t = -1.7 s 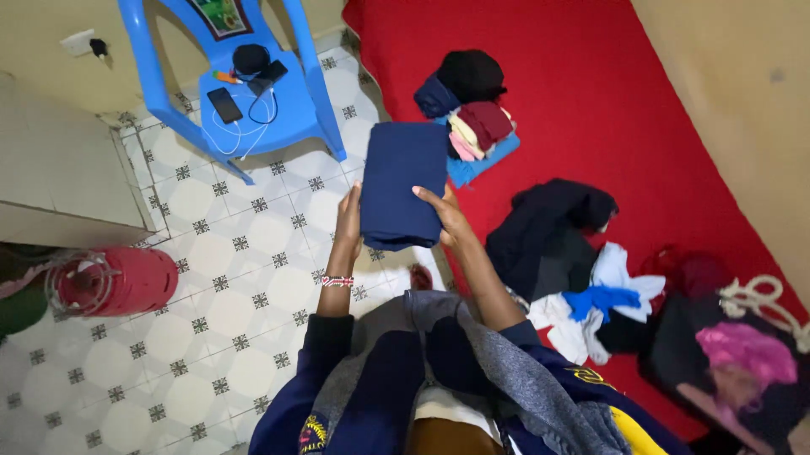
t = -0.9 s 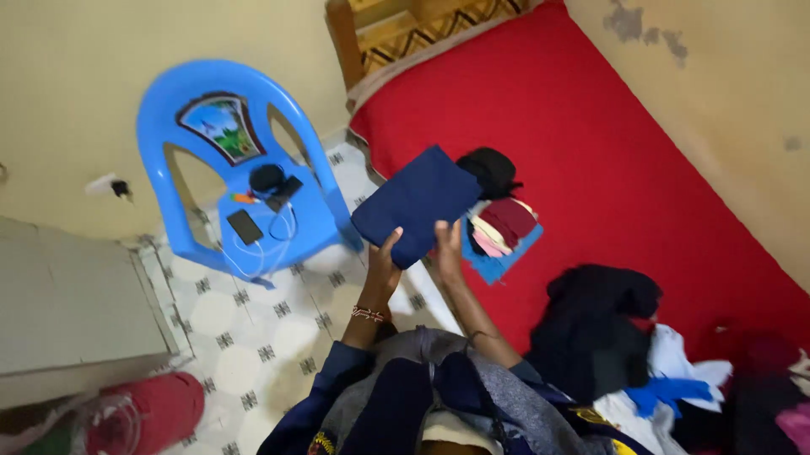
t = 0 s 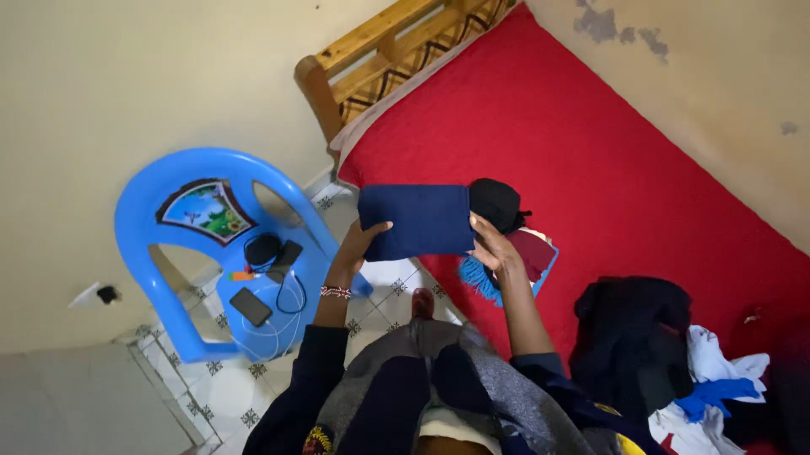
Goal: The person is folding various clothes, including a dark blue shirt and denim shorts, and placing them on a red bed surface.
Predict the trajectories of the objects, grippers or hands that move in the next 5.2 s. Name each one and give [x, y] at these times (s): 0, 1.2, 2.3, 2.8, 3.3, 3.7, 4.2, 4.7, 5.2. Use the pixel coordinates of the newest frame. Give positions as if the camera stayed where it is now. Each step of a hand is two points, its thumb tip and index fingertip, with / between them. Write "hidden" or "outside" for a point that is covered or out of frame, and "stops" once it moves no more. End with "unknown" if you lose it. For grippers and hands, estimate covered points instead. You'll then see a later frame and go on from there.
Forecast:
folded dark blue shirt: [415, 220] [443, 173] [436, 190] [436, 186] [442, 179] [435, 181] stops
left hand: [389, 225]/[387, 214] [418, 153]/[422, 153] [425, 160]/[423, 164] [427, 163]/[417, 160] [439, 171]/[425, 151] [477, 152]/[477, 134] [529, 227]/[536, 219] [585, 336]/[588, 329] [687, 405]/[686, 401]
right hand: [475, 216]/[453, 208] [473, 176]/[483, 171] [463, 191]/[474, 195] [455, 191]/[468, 191] [456, 185]/[475, 177] [502, 187]/[516, 182] [542, 285]/[549, 283] [602, 413]/[604, 407] outside

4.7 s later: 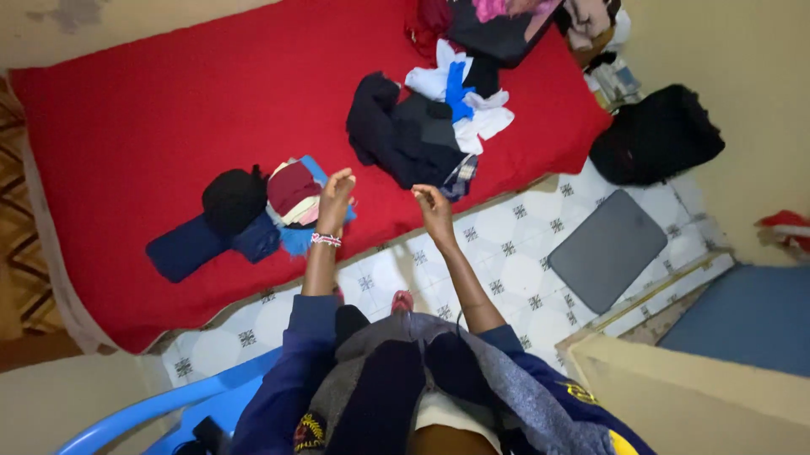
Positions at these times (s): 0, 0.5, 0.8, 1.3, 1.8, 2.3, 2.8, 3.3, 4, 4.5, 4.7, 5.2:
light blue denim shorts with dark grey inside: [428, 126] [428, 126] [428, 126] [428, 126] [428, 126] [428, 126] [428, 126] [428, 126] [428, 126] [428, 126] [432, 118] [466, 98]
left hand: [349, 177]/[349, 170] [429, 120]/[430, 118] [476, 77]/[480, 77] [469, 44]/[470, 42] [437, 94]/[432, 95] [441, 140]/[435, 137] [438, 132]/[434, 128] [446, 113]/[443, 109] [438, 132]/[437, 131] [443, 158]/[439, 160] [440, 156]/[433, 159] [465, 112]/[439, 117]
right hand: [416, 190]/[414, 186] [475, 143]/[471, 138] [522, 101]/[517, 98] [543, 53]/[536, 51] [506, 53]/[498, 56] [489, 103]/[481, 106] [494, 84]/[485, 88] [497, 56]/[486, 62] [451, 112]/[443, 118] [448, 126]/[446, 131] [437, 121]/[441, 127] [467, 75]/[464, 87]

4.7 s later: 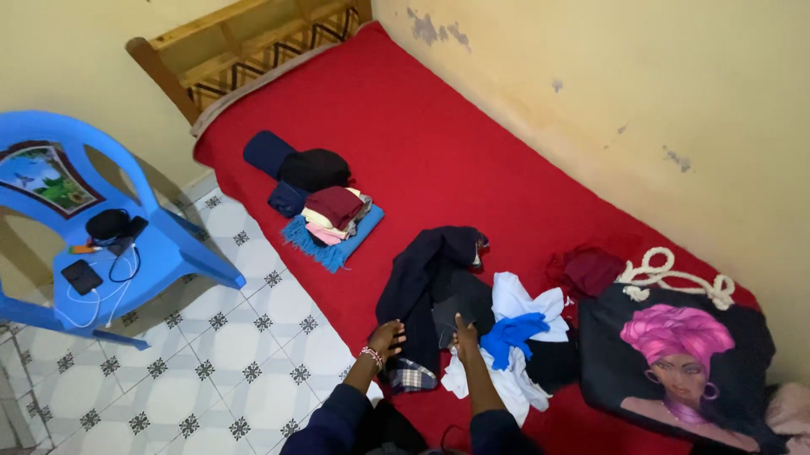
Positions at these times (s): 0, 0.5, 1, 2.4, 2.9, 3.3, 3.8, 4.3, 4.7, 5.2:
light blue denim shorts with dark grey inside: [461, 307] [456, 319] [461, 324] [359, 333] [198, 424] [191, 416] [167, 365] [170, 375] [149, 374] [138, 381]
left hand: [401, 322]/[402, 318] [440, 323]/[428, 299] [433, 310]/[460, 318] [326, 362]/[325, 356] [222, 411]/[182, 380] [182, 398]/[188, 387] [147, 397]/[174, 385] [139, 421]/[164, 405] [183, 406]/[197, 383] outside/[148, 423]
right hand: [459, 314]/[459, 323] [476, 307]/[473, 314] [457, 351]/[450, 342] [358, 368]/[351, 352] [235, 434]/[246, 431] [235, 438]/[221, 433] [204, 362]/[218, 345] [225, 290]/[239, 294] [178, 361]/[191, 332] [227, 312]/[204, 324]

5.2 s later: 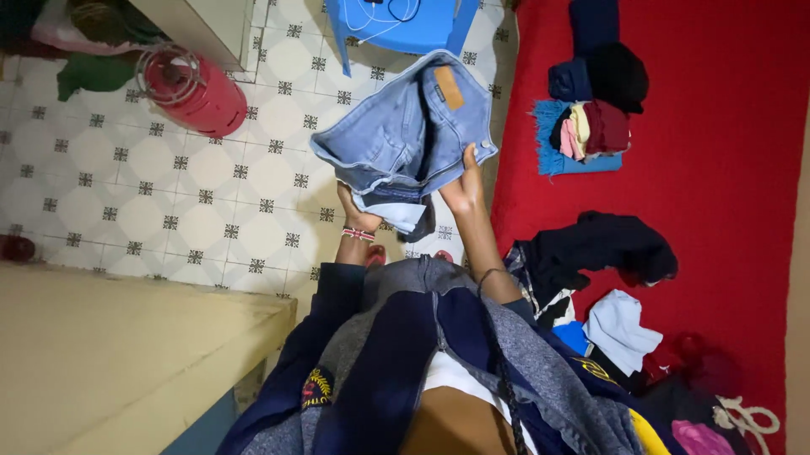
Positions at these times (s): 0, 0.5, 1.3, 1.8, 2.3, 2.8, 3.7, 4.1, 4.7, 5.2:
light blue denim shorts with dark grey inside: [405, 139] [419, 147] [415, 187] [416, 192] [418, 194] [418, 194] [430, 178] [399, 163] [380, 170] [411, 178]
left hand: [339, 169]/[364, 159] [301, 168]/[339, 158] [409, 159]/[388, 118] [403, 148]/[390, 148] [403, 163]/[393, 159] [392, 165]/[391, 157] [373, 159]/[379, 156] [367, 161]/[385, 155] [286, 173]/[326, 147] [327, 166]/[349, 159]
right hand: [473, 141]/[449, 132] [489, 139]/[480, 135] [457, 148]/[440, 145] [464, 151]/[449, 147] [464, 147]/[452, 143] [466, 148]/[456, 143] [510, 136]/[494, 133] [428, 177]/[460, 164] [463, 179]/[450, 173] [484, 168]/[469, 167]

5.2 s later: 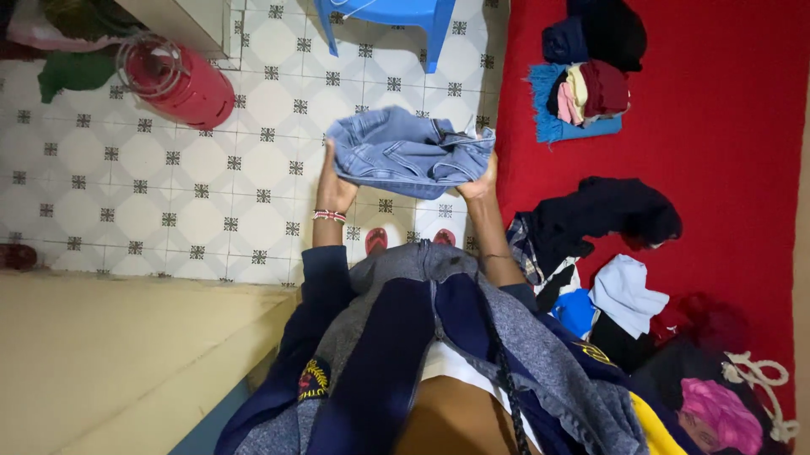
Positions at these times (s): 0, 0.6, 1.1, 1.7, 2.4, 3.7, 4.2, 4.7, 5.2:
light blue denim shorts with dark grey inside: [408, 152] [405, 141] [367, 121] [377, 136] [410, 153] [440, 151] [453, 150] [447, 145] [424, 166]
left hand: [321, 145]/[344, 137] [405, 152]/[422, 152] [373, 141]/[394, 129] [358, 146]/[379, 137] [378, 139]/[389, 131] [410, 155]/[395, 157] [424, 166]/[397, 152] [405, 129]/[400, 125] [396, 131]/[396, 127]
right hand: [482, 136]/[467, 135] [496, 136]/[455, 132] [439, 158]/[447, 166] [441, 151]/[442, 147] [420, 165]/[415, 165] [492, 129]/[486, 127] [469, 123]/[461, 126] [469, 137]/[472, 124] [442, 151]/[460, 166]

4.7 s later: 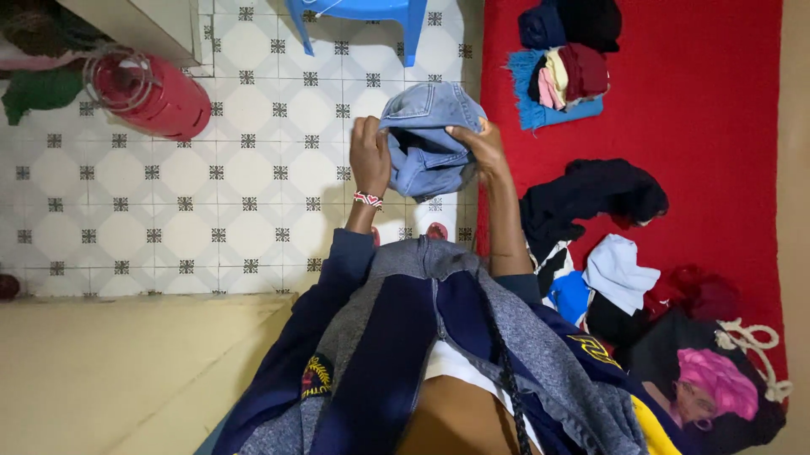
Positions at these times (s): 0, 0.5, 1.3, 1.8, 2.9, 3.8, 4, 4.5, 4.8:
light blue denim shorts with dark grey inside: [429, 139] [407, 162] [406, 155] [411, 164] [417, 179] [384, 167] [386, 177] [413, 165] [417, 163]
left hand: [385, 126]/[380, 121] [376, 128]/[375, 123] [372, 132]/[371, 150] [370, 133]/[360, 156] [376, 148]/[384, 147] [366, 146]/[373, 142] [361, 141]/[368, 138] [357, 135]/[361, 149] [398, 145]/[372, 153]
right hand: [450, 129]/[453, 115] [424, 145]/[444, 159] [440, 129]/[433, 131] [460, 127]/[444, 125] [439, 138]/[457, 159] [405, 162]/[409, 159] [408, 150]/[407, 155] [472, 123]/[458, 134] [448, 124]/[435, 136]

